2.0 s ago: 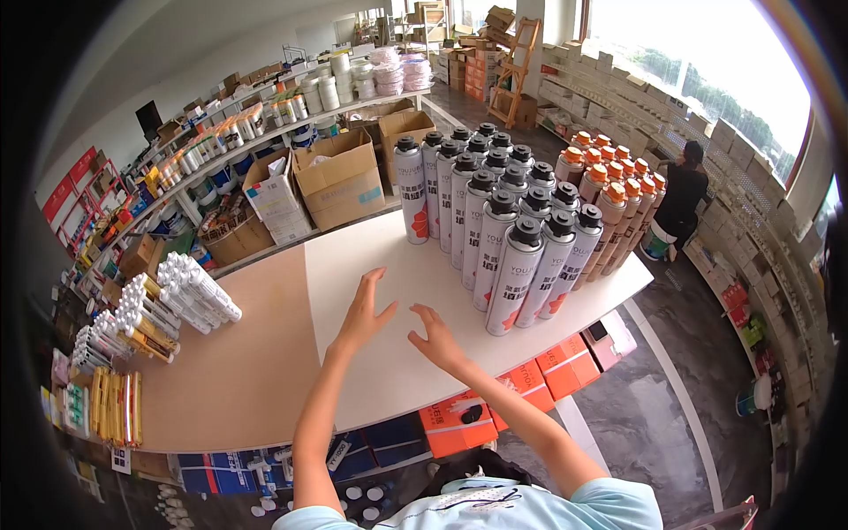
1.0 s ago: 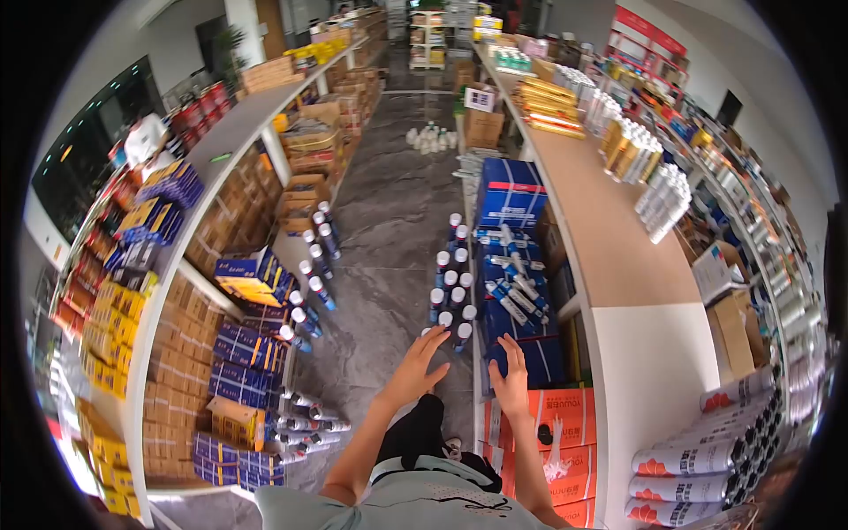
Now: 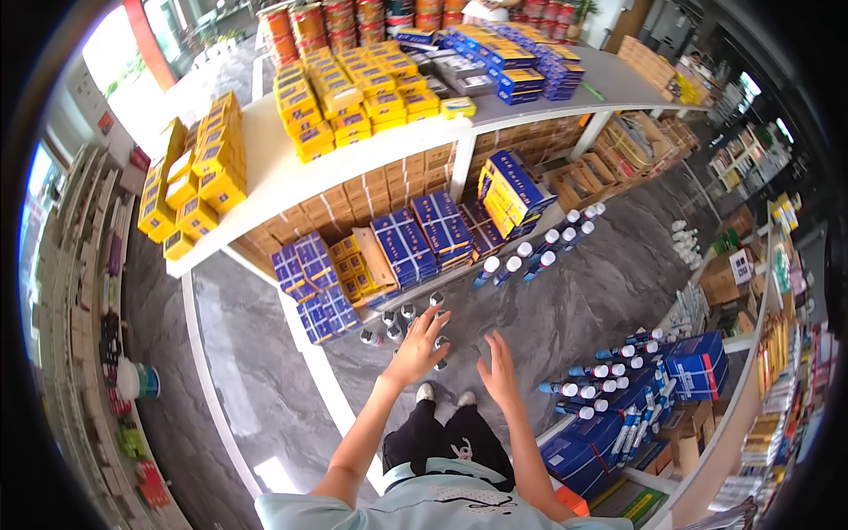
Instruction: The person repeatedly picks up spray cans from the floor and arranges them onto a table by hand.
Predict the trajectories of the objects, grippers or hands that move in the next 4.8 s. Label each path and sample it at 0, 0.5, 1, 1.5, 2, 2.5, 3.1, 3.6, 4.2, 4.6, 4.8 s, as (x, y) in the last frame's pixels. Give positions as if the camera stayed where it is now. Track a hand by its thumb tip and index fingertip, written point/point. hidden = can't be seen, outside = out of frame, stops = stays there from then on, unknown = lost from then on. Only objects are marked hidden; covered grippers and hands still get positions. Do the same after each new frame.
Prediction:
white spray can with black cap: (370, 338) (370, 338) (370, 338) (369, 337) (366, 345) (366, 350) (439, 354) (528, 368) (567, 420) (582, 491) outside
left hand: (447, 346)/(449, 313) (397, 351)/(388, 328) (380, 353)/(367, 338) (374, 344)/(366, 327) (367, 343)/(358, 332) (364, 346)/(354, 326) (439, 374)/(439, 333) (549, 399)/(551, 356) (570, 448)/(602, 418) (588, 517)/(627, 502) outside
right hand: (480, 361)/(488, 337) (431, 346)/(430, 326) (413, 360)/(409, 347) (393, 361)/(391, 353) (405, 351)/(403, 345) (403, 340)/(404, 341) (454, 337)/(437, 337) (542, 358)/(525, 361) (566, 435)/(557, 420) (557, 500)/(554, 478) outside/(555, 518)

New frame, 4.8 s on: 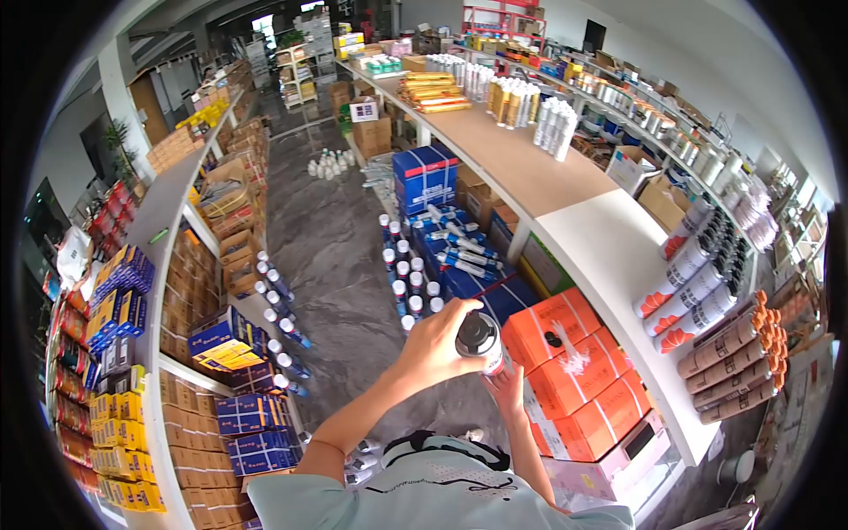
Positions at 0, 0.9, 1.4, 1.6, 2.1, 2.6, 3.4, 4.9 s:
white spray can with black cap: (482, 342) (613, 274) (620, 203) (635, 188) (673, 199) (680, 215) (686, 228) (681, 227)
left hand: (485, 356)/(478, 306) (617, 273)/(612, 236) (623, 202)/(625, 177) (638, 188)/(642, 166) (681, 196)/(685, 177) (687, 214)/(695, 195) (693, 223)/(706, 203) (690, 222)/(694, 195)
right hand: (521, 364)/(505, 360) (612, 347)/(592, 337) (623, 281)/(609, 279) (636, 270)/(620, 266) (658, 267)/(646, 263) (664, 261)/(662, 255) (658, 256)/(663, 255) (655, 255)/(653, 255)

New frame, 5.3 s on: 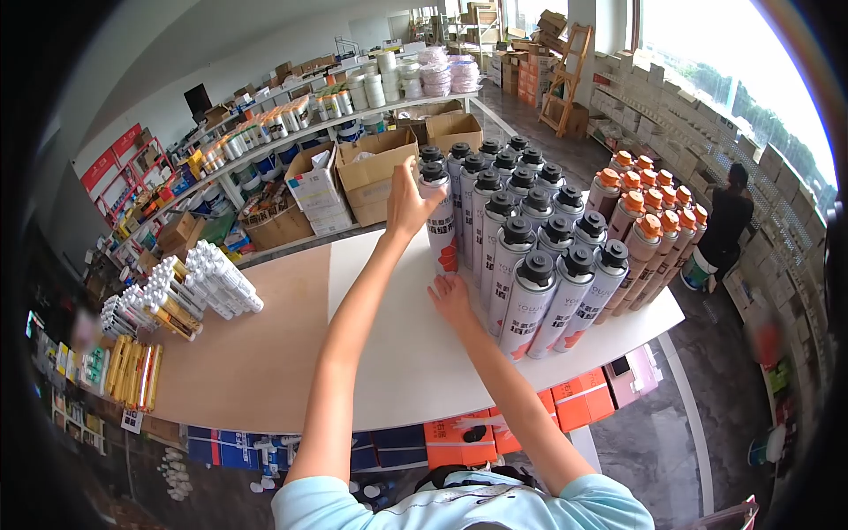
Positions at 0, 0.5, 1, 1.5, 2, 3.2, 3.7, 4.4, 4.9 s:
left hand: (444, 188)/(413, 158) (470, 181)/(488, 157) (472, 187)/(480, 160) (466, 190)/(481, 160) (459, 196)/(481, 168) (463, 188)/(495, 157) (458, 191)/(477, 164) (457, 184)/(482, 162) (501, 178)/(518, 156)
right hand: (449, 274)/(445, 276) (447, 292)/(444, 291) (448, 298)/(446, 298) (456, 298)/(454, 298) (443, 312)/(442, 312) (440, 317)/(440, 320) (443, 322)/(439, 325) (442, 321)/(435, 319) (562, 264)/(549, 260)

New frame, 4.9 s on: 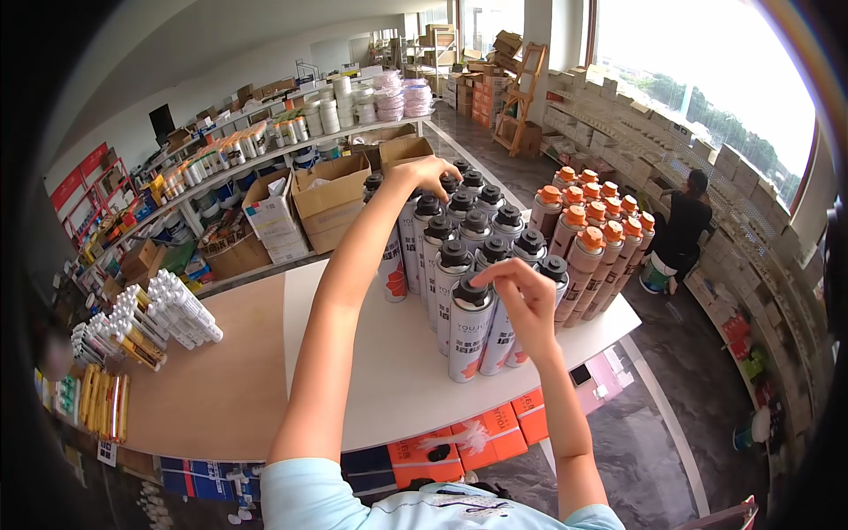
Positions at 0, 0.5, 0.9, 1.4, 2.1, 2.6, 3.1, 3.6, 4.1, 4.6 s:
left hand: (443, 202)/(460, 180) (443, 200)/(453, 180) (447, 199)/(453, 179) (470, 186)/(472, 175) (438, 215)/(435, 201) (428, 218)/(428, 199) (448, 234)/(449, 219) (440, 233)/(444, 215) (465, 265)/(466, 242) (453, 266)/(455, 241)
right hand: (494, 283)/(479, 280) (513, 236)/(509, 228) (518, 237)/(515, 230) (518, 240)/(512, 234) (523, 235)/(519, 229) (521, 252)/(513, 242) (480, 282)/(476, 271) (476, 287)/(475, 275) (467, 292)/(469, 271) (466, 299)/(469, 275)

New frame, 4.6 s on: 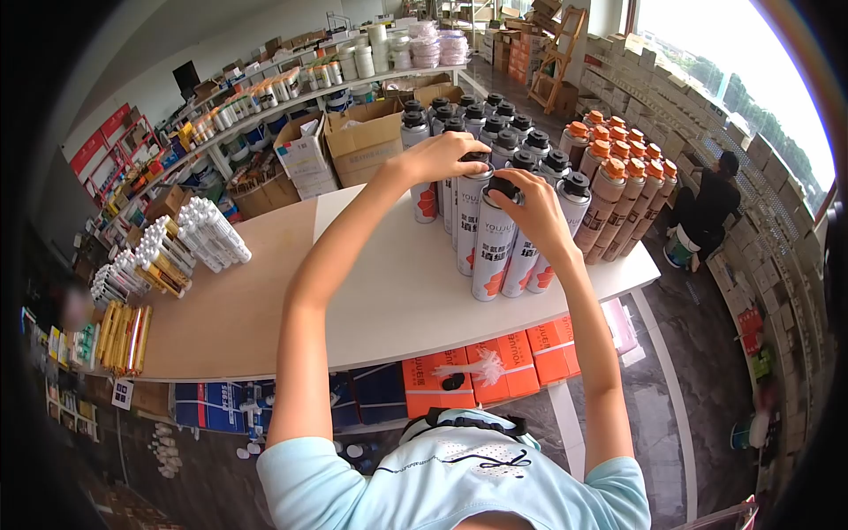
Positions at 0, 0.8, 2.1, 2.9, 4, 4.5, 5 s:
left hand: (484, 171)/(487, 152) (503, 226)/(497, 173) (503, 255)/(465, 207) (499, 256)/(461, 204) (419, 105)/(421, 96) (415, 107)/(414, 100) (417, 107)/(414, 100)
right hand: (495, 195)/(498, 176) (523, 189)/(518, 179) (504, 201)/(504, 180) stops

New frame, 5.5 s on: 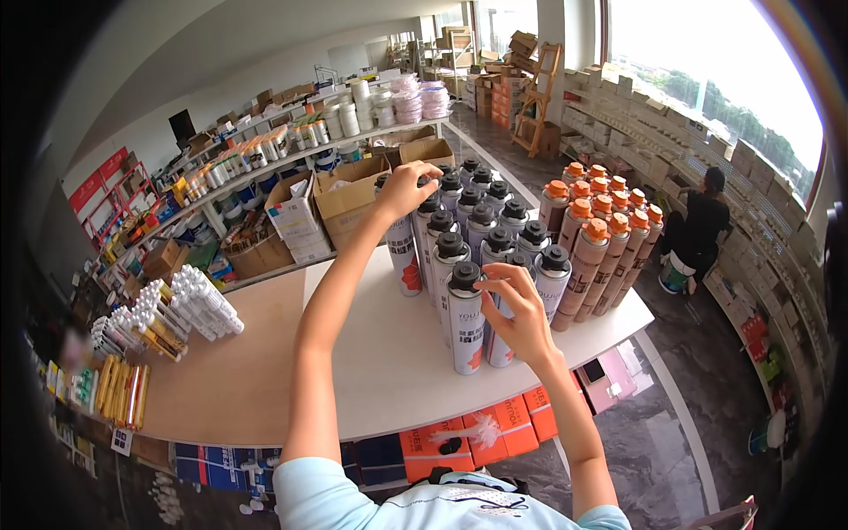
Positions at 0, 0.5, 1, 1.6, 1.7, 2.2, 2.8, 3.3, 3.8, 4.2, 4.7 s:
left hand: (436, 184)/(439, 175) (457, 187)/(456, 172) (450, 169)/(451, 149) (403, 284)/(403, 262) (414, 290)/(411, 268) (473, 337)/(453, 301) (478, 335)/(459, 312) (457, 366)/(423, 337) (383, 484)/(352, 469) outside unknown
right hand: (483, 302)/(479, 286) (520, 305)/(517, 292) (531, 296)/(528, 284) (492, 313)/(495, 291) (486, 319)/(488, 294) (476, 331)/(489, 290) (480, 341)/(485, 302) (495, 355)/(498, 327) (390, 468)/(371, 445) outside unknown

